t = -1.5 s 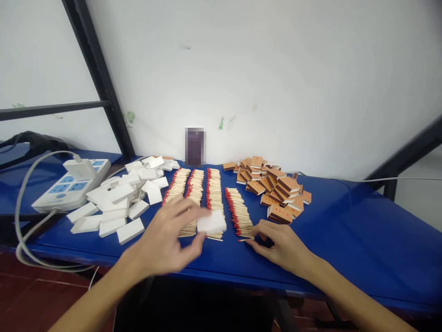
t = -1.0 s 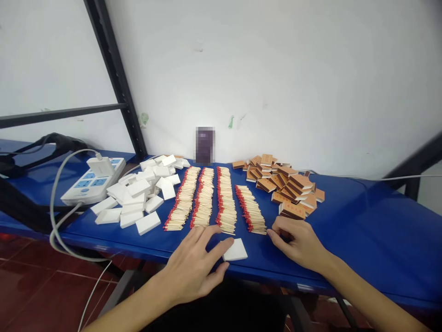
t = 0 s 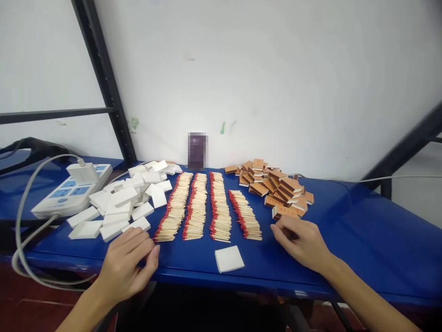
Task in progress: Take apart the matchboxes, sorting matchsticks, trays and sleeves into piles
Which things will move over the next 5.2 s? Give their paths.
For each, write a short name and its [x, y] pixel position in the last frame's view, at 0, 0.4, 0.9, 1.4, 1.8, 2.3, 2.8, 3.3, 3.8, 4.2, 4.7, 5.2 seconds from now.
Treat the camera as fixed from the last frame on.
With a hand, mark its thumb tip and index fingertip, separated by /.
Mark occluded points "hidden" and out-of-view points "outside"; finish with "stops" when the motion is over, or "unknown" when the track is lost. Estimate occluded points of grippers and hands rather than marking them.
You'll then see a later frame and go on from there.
white matchbox tray: [229, 259] [230, 257] [222, 256] [214, 254] [212, 259] [227, 274] [231, 261] [232, 261] [233, 262] [235, 262] [235, 258] [236, 262]
brown matchbox sleeve: [285, 213] [285, 213] [286, 213] [276, 224] [285, 214] stops
red-tipped matchstick: hidden hidden hidden hidden [251, 236] [249, 242] [249, 246] [249, 244] [251, 236] [241, 265] [244, 266] [244, 266]
left hand: [157, 242]/[152, 262] [223, 274]/[235, 265] [209, 262]/[226, 256] [203, 247]/[215, 247] [214, 262]/[218, 240] [219, 283]/[232, 264] [228, 274]/[240, 240] [223, 274]/[237, 248] [225, 273]/[237, 246] [228, 272]/[236, 254] [227, 272]/[233, 261] [229, 272]/[237, 256]
right hand: [274, 224]/[284, 237] [306, 201]/[306, 200] [291, 216]/[287, 209] [280, 228]/[295, 232] [260, 241]/[258, 243] [256, 242]/[257, 250] [256, 245]/[263, 250] [254, 246]/[255, 250] [257, 240]/[257, 245] [245, 266]/[242, 265] [246, 220]/[250, 226] [266, 239]/[265, 244]

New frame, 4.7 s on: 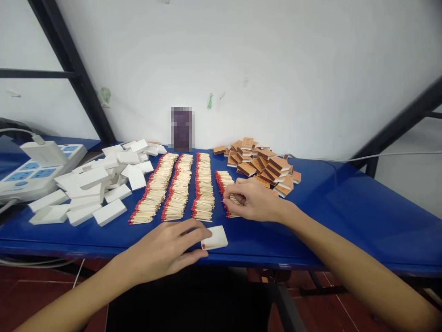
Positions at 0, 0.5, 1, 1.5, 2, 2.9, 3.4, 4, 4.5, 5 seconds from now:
white matchbox tray: [214, 238] [215, 241] [222, 241] [222, 243] [221, 242] [220, 238] [216, 235] [219, 238] [219, 236] [221, 234]
red-tipped matchstick: hidden hidden [232, 218] [230, 220] [229, 218] [222, 239] hidden hidden hidden hidden
left hand: [202, 252]/[210, 241] [204, 251]/[214, 236] [213, 252]/[221, 237] [212, 252]/[222, 235] [210, 253]/[220, 235] [213, 250]/[220, 229] [208, 247]/[222, 238] [212, 249]/[221, 227] [211, 249]/[217, 242] [209, 247]/[223, 239]
right hand: [226, 201]/[230, 207] [246, 219]/[244, 223] [243, 221]/[240, 225] [240, 224]/[234, 228] [237, 221]/[230, 227] [228, 228]/[229, 228] [241, 218]/[239, 223] [237, 221]/[237, 223] [245, 212]/[243, 216] [243, 215]/[240, 221]

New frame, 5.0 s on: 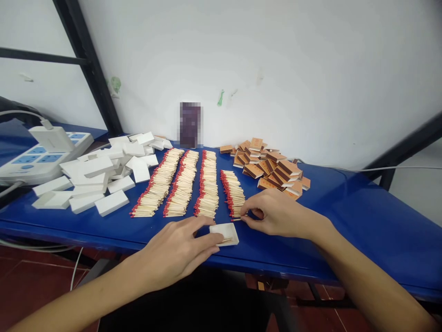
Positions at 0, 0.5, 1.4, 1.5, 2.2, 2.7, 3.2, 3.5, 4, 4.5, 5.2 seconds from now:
red-tipped matchstick: [238, 219] [238, 220] [238, 223] [239, 223] [221, 239] hidden hidden hidden hidden hidden hidden
left hand: [211, 247]/[226, 240] [212, 246]/[224, 237] [214, 249]/[225, 225] [214, 249]/[225, 225] [214, 249]/[220, 236] [212, 248]/[223, 239] [214, 249]/[218, 239] [214, 250]/[218, 243] [216, 249]/[217, 239] [214, 251]/[217, 241] [213, 250]/[223, 230]
right hand: [249, 217]/[245, 223] [247, 220]/[242, 223] [250, 226]/[249, 228] [250, 225]/[250, 229] [235, 230]/[235, 230] [246, 217]/[242, 222] [244, 217]/[241, 223] [243, 218]/[245, 223] stops

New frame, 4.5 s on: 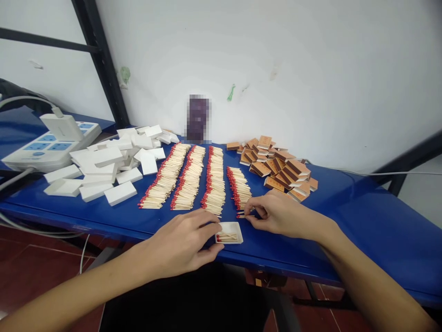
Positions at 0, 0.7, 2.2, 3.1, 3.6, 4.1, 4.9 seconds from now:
red-tipped matchstick: hidden hidden hidden [243, 215] [242, 216] [227, 232] hidden
left hand: [221, 244]/[223, 235] [220, 243]/[230, 225] [220, 242]/[227, 232] [220, 243]/[226, 232] [220, 242]/[219, 232] [218, 241]/[212, 235] [216, 239]/[229, 227]
right hand: [250, 217]/[250, 222] [249, 216]/[251, 221] [251, 212]/[244, 216] [252, 215]/[250, 220] [250, 215]/[253, 220] [235, 233]/[233, 233] [255, 208]/[255, 217]

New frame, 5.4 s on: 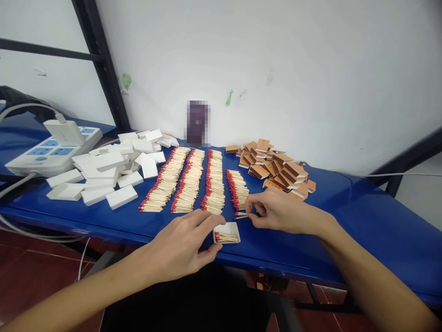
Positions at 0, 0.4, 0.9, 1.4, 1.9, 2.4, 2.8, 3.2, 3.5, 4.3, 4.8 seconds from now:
red-tipped matchstick: [242, 214] [226, 231] hidden hidden hidden hidden hidden hidden hidden hidden hidden
red-tipped matchstick: hidden hidden hidden hidden hidden [239, 221] [240, 223] [228, 232] hidden hidden hidden
red-tipped matchstick: hidden hidden hidden hidden hidden hidden hidden hidden hidden [242, 215] [239, 225]
left hand: [217, 242]/[224, 225] [219, 243]/[224, 229] [218, 242]/[224, 232] [219, 242]/[225, 231] [218, 243]/[224, 232] [219, 249]/[227, 236] [219, 249]/[226, 236] [218, 244]/[215, 233] [219, 245]/[223, 234] [219, 246]/[225, 237] [219, 247]/[230, 219]
right hand: [255, 218]/[255, 220] [238, 234]/[235, 236] [251, 215]/[247, 217] [252, 214]/[249, 219] [249, 223]/[248, 228] [248, 221]/[247, 224] [249, 226]/[248, 227] [239, 232]/[235, 231] [252, 208]/[251, 211] [253, 216]/[253, 222] [245, 226]/[245, 229]

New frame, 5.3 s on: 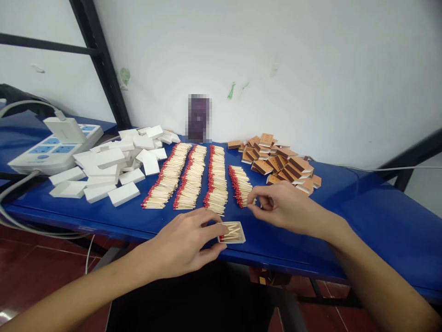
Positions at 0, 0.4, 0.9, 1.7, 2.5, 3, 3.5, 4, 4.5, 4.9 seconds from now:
red-tipped matchstick: hidden hidden [247, 208] [245, 213] [230, 233] hidden hidden hidden hidden hidden
red-tipped matchstick: hidden hidden hidden hidden [249, 211] [247, 212] [232, 250] [214, 272] [214, 272] [217, 274]
left hand: [223, 244]/[229, 236] [224, 243]/[231, 234] [224, 243]/[228, 236] [222, 242]/[233, 216] [223, 243]/[235, 228] [223, 243]/[236, 220] [223, 243]/[238, 213] [224, 243]/[230, 226] [223, 244]/[230, 231] [224, 243]/[231, 231]
right hand: [253, 207]/[252, 210] [256, 205]/[249, 208] [254, 206]/[249, 211] [254, 216]/[254, 218] [264, 210]/[257, 214] [257, 215]/[258, 218] [248, 235]/[246, 234] [238, 234]/[236, 234] [221, 284]/[213, 277] [218, 277]/[217, 278]

